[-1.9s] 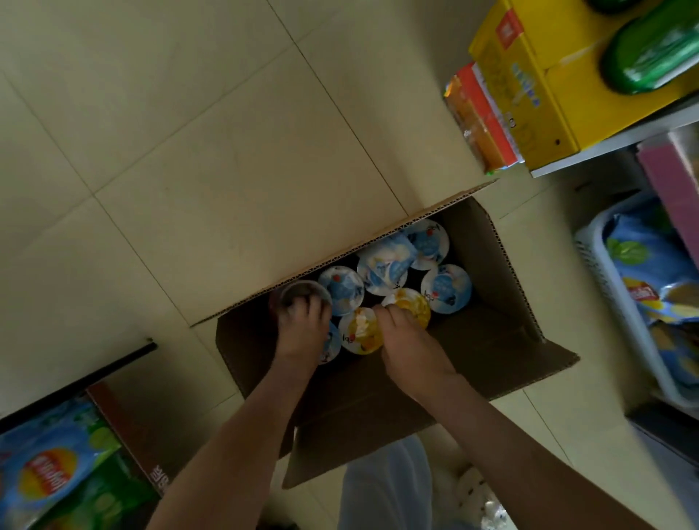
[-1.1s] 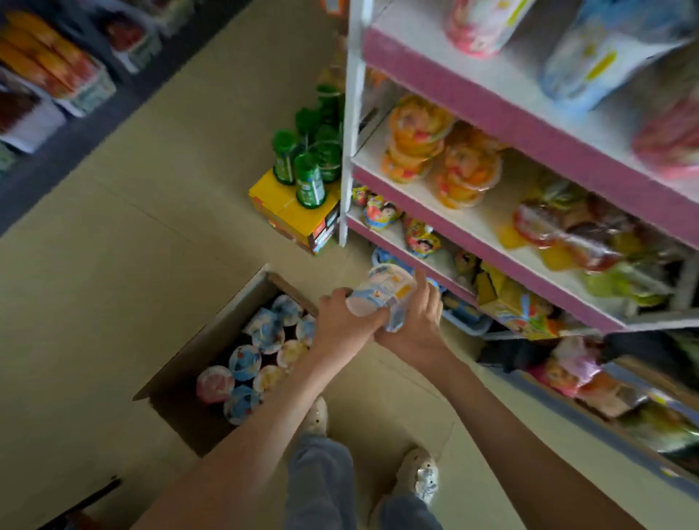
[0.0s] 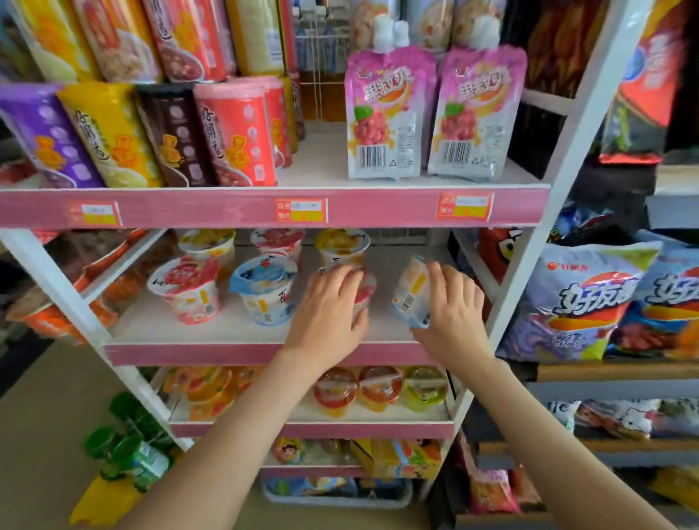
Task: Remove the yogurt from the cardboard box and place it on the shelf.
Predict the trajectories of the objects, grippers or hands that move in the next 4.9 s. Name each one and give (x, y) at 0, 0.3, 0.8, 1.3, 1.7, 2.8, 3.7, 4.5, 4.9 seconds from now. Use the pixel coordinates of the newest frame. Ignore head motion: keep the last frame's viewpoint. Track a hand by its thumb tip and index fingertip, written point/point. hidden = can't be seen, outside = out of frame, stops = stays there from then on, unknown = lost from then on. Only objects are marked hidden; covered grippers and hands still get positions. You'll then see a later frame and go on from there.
blue-lidded yogurt cup: (413, 293) (420, 252) (406, 246) stops
blue-lidded yogurt cup: outside outside outside outside outside outside outside (425, 304) (429, 284)
left hand: (360, 311)/(355, 274) (397, 274)/(407, 238) (391, 280)/(382, 252) (359, 370)/(356, 340) outside outside outside/(202, 522) (395, 290)/(395, 297) (419, 289)/(398, 274)
right hand: (413, 325)/(434, 265) (399, 299)/(403, 249) (395, 289)/(395, 256) (375, 362)/(369, 327) outside outside outside/(230, 517) (436, 295)/(431, 288) (440, 280)/(440, 276)

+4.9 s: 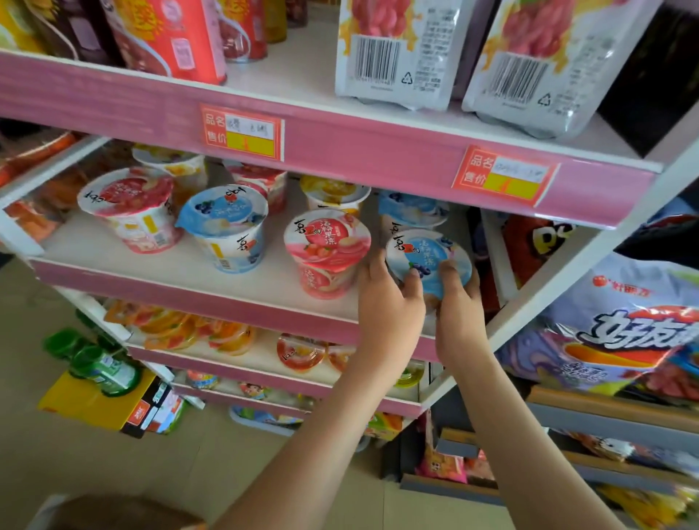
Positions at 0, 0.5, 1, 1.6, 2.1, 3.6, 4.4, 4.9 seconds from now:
blue-lidded yogurt cup: (427, 266) (410, 268) stops
blue-lidded yogurt cup: outside outside outside outside outside outside (6, 419) (65, 305)
left hand: (413, 269)/(391, 243) (373, 273)/(362, 252) (299, 375)/(299, 352) outside outside outside outside outside
right hand: (442, 262)/(445, 255) (424, 261)/(429, 262) (355, 372)/(378, 336) outside outside outside outside outside

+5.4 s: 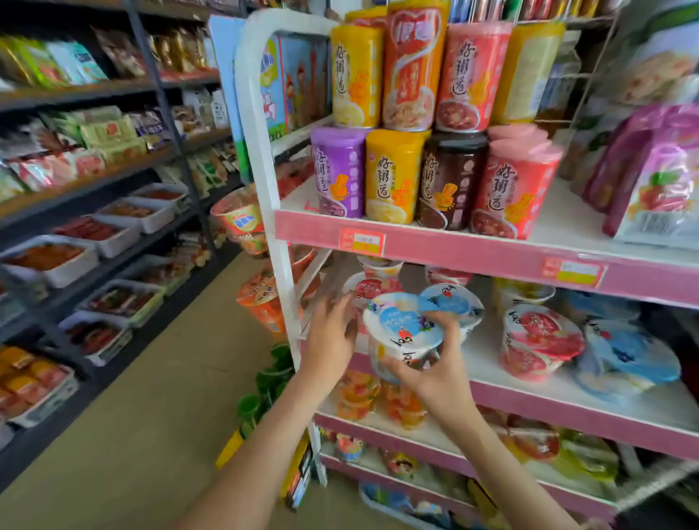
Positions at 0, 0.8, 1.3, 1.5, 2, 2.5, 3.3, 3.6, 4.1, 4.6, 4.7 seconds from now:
blue-lidded yogurt cup: (401, 334) (413, 303) (391, 259) (389, 254) (391, 258) (392, 252) (385, 246) (378, 264) (386, 257) stops
left hand: (354, 317)/(354, 286) (385, 327)/(382, 286) (385, 268)/(383, 242) (384, 265)/(391, 249) (378, 261)/(393, 232) (374, 242)/(387, 230) (376, 248)/(384, 222) (380, 262)/(384, 244) (337, 404)/(343, 386) outside outside
right hand: (384, 361)/(416, 316) (398, 314)/(433, 281) (377, 269)/(409, 234) (388, 262)/(412, 232) (397, 274)/(398, 232) (402, 264)/(400, 233) (395, 262)/(388, 223) (386, 275)/(378, 254) (347, 414)/(338, 399) outside outside

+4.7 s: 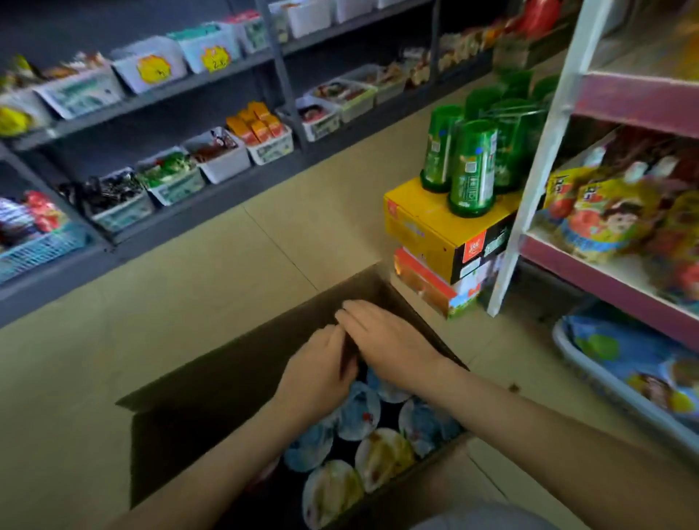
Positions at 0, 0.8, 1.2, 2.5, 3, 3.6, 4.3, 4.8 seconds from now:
blue-lidded yogurt cup: (357, 411) (360, 403) (364, 385) hidden hidden hidden hidden hidden
left hand: (357, 358)/(353, 334) (379, 435)/(353, 378) (381, 414)/(357, 355) unknown
right hand: (378, 358)/(349, 319) (409, 403)/(375, 359) (400, 391)/(377, 329) unknown

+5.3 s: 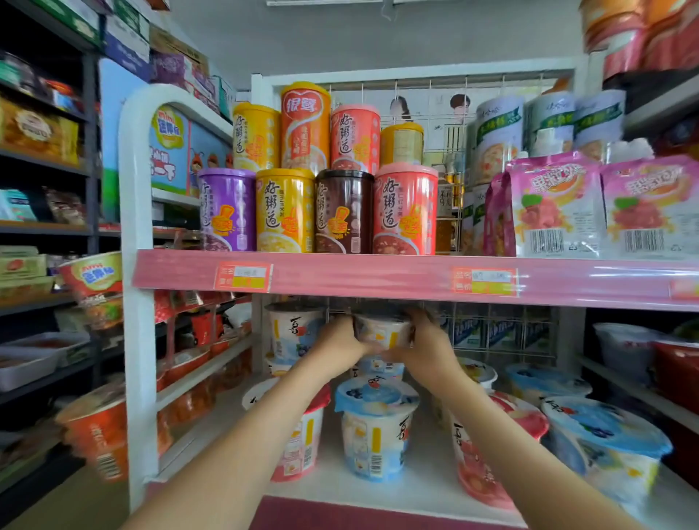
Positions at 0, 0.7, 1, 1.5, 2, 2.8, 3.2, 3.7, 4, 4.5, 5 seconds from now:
blue-lidded yogurt cup: (381, 333) (380, 333) (367, 338) stops
yellow-lidded yogurt cup: hidden hidden hidden hidden hidden hidden hidden outside (366, 435) (274, 325) (280, 335)
left hand: (387, 347)/(375, 333) (356, 351)/(357, 351) (321, 387)/(324, 358) unknown
right hand: (377, 352)/(398, 308) (391, 356)/(403, 340) (352, 382)/(371, 332) unknown

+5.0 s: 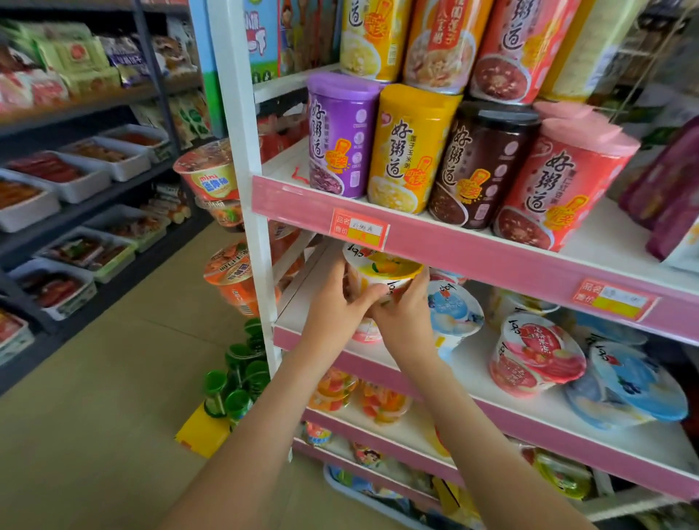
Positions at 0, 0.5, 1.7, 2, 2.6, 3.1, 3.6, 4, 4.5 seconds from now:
yellow-lidded yogurt cup: hidden hidden outside outside outside (413, 496) (531, 383) (515, 350) (516, 322)
left hand: (387, 285)/(366, 255) (366, 304)/(352, 274) outside outside outside (420, 459)/(379, 439) (423, 366)/(425, 341) (440, 346)/(444, 328) (460, 352)/(444, 304)
right hand: (372, 296)/(401, 261) (375, 316)/(417, 277) outside outside outside outside/(408, 447) (476, 414)/(517, 370) (461, 377)/(510, 330) (465, 329)/(522, 295)

